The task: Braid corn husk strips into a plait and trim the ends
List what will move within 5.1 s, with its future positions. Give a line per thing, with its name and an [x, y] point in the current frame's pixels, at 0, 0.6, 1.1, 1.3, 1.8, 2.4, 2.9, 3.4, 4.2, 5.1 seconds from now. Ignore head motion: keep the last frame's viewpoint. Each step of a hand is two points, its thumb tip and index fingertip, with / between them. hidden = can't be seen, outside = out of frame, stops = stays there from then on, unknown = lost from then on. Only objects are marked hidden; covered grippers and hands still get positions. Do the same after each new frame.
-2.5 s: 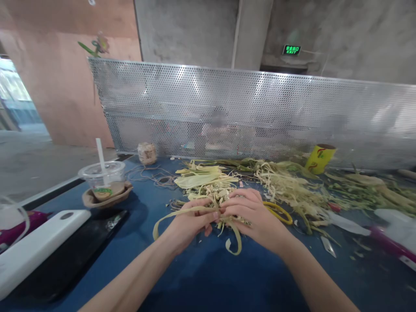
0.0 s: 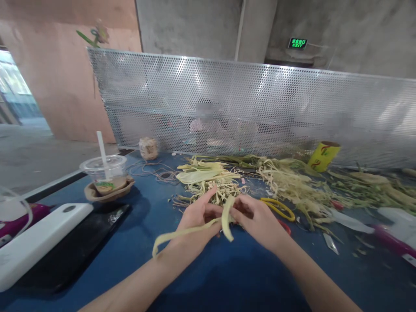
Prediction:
corn husk strip braid: [225, 215] [227, 209] [222, 218] [221, 220] [224, 223] [230, 220] [241, 221] [238, 219] [223, 214] [231, 211]
left hand: [230, 219]/[216, 185] [231, 213]/[225, 199] [232, 220]/[223, 203] [239, 231]/[232, 227] [245, 241]/[237, 226] [238, 220]/[236, 223] [241, 224]/[245, 218] [241, 226]/[236, 210] [232, 223]/[227, 205] [226, 212]/[214, 176]
right hand: [230, 210]/[233, 216] [232, 206]/[232, 210] [233, 221]/[220, 220] [227, 218]/[215, 216] [226, 231]/[227, 213] [225, 219]/[230, 217] [246, 205]/[245, 209] [274, 207]/[234, 217] [237, 218]/[215, 206] [238, 206]/[233, 209]

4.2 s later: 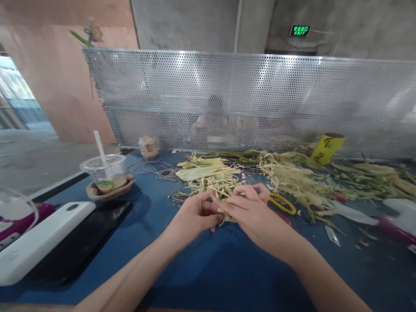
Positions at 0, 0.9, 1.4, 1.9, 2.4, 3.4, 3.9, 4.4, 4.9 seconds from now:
corn husk strip braid: [220, 208] [226, 205] [227, 206] [227, 206] [228, 206] [220, 201] [223, 199] [229, 194] [236, 174]
left hand: [228, 217]/[223, 199] [221, 207]/[210, 171] [223, 209]/[209, 168] [220, 209]/[214, 173] [225, 211]/[215, 170] [204, 184]/[199, 174] [219, 194]/[206, 179] [221, 196]/[205, 178] [196, 177]/[185, 163]
right hand: [234, 212]/[211, 201] [234, 200]/[229, 203] [232, 202]/[230, 207] [230, 203]/[232, 207] [230, 203]/[229, 210] [226, 202]/[230, 191] [217, 209]/[221, 195] [232, 194]/[234, 191] [256, 175]/[256, 177]

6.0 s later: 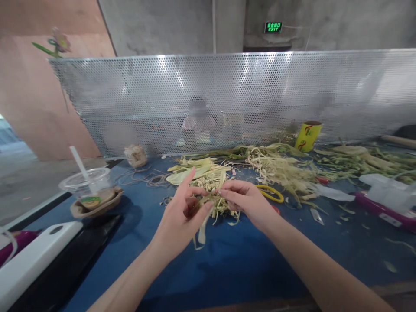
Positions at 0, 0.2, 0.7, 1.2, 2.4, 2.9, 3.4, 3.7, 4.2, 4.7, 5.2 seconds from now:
corn husk strip braid: [214, 199] [213, 199] [214, 203] [206, 210] [210, 205] [213, 206] [214, 207] [210, 205] [211, 204] [207, 200] [205, 204]
left hand: [208, 201]/[194, 169] [212, 203]/[198, 170] [216, 198]/[187, 168] [209, 193]/[179, 168] [211, 199]/[186, 167] [217, 203]/[198, 173] [225, 215]/[202, 176] [216, 203]/[200, 177] [215, 203]/[194, 175] [204, 192]/[188, 172] [206, 197]/[165, 160]
right hand: [219, 191]/[221, 196] [216, 197]/[218, 200] [211, 202]/[210, 188] [205, 221]/[205, 209] [212, 202]/[209, 206] [215, 204]/[212, 205] [215, 199]/[212, 200] [216, 203]/[214, 196] [223, 199]/[216, 200] [220, 203]/[212, 202] [217, 206]/[213, 213]

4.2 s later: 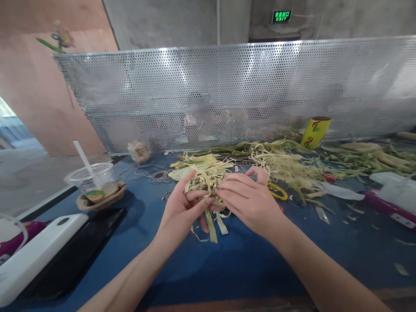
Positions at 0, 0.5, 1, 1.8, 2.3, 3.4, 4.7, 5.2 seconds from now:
corn husk strip braid: [212, 199] [208, 196] [205, 199] [209, 197] [212, 196] [209, 215] [214, 203] [215, 202]
left hand: [215, 199]/[195, 170] [205, 187]/[189, 168] [206, 193]/[165, 155] [211, 199]/[187, 162] [212, 200]/[193, 164] [213, 205]/[185, 159] [213, 207]/[202, 169] [202, 208]/[203, 172]
right hand: [224, 194]/[217, 195] [220, 199]/[213, 198] [217, 202]/[214, 208] [217, 198]/[216, 194] [223, 202]/[223, 195] [207, 223]/[203, 218] [216, 203]/[213, 202] [218, 202]/[218, 203]

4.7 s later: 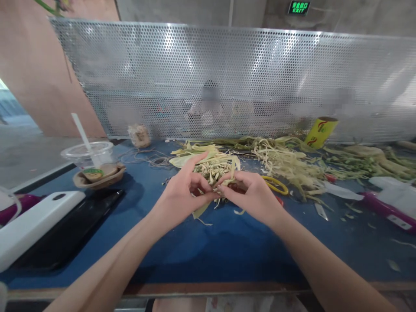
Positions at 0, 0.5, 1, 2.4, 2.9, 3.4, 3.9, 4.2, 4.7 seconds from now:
left hand: [218, 192]/[208, 154] [208, 191]/[210, 156] [212, 194]/[208, 155] [229, 196]/[230, 190] [218, 179]/[216, 168] [219, 182]/[214, 163] [221, 188]/[216, 165] [221, 186]/[218, 168] [218, 182]/[218, 159]
right hand: [220, 189]/[217, 188] [223, 187]/[222, 189] [225, 190]/[221, 186] [225, 177]/[219, 177] [233, 178]/[231, 164] [220, 192]/[225, 185] [227, 197]/[230, 203] [233, 201]/[235, 208] [217, 194]/[214, 190]

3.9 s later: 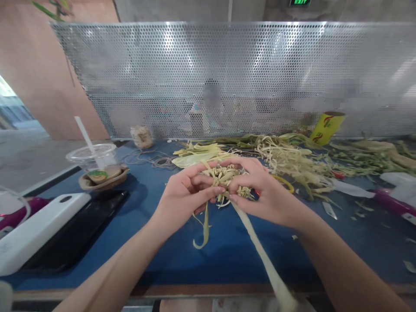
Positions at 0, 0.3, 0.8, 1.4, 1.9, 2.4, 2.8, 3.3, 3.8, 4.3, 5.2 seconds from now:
corn husk strip braid: [225, 189] [227, 190] [223, 184] [227, 186] [229, 184] [230, 187] [229, 188] [229, 186] [231, 191] [224, 180] [200, 181]
left hand: [224, 188]/[219, 164] [224, 186]/[221, 167] [222, 182]/[220, 159] [225, 199]/[207, 138] [226, 200]/[196, 137] [228, 205]/[199, 143] [230, 206]/[195, 145] [237, 211]/[197, 151] [226, 191]/[215, 164] [210, 186]/[206, 163] [203, 193]/[214, 184]
right hand: [231, 197]/[234, 203] [237, 201]/[240, 209] [221, 195]/[217, 190] [225, 196]/[225, 195] [229, 189]/[226, 187] [227, 191]/[228, 191] [226, 193]/[226, 192] [228, 185]/[226, 187] [224, 196]/[227, 193] [228, 175]/[225, 175] [209, 174]/[202, 170]

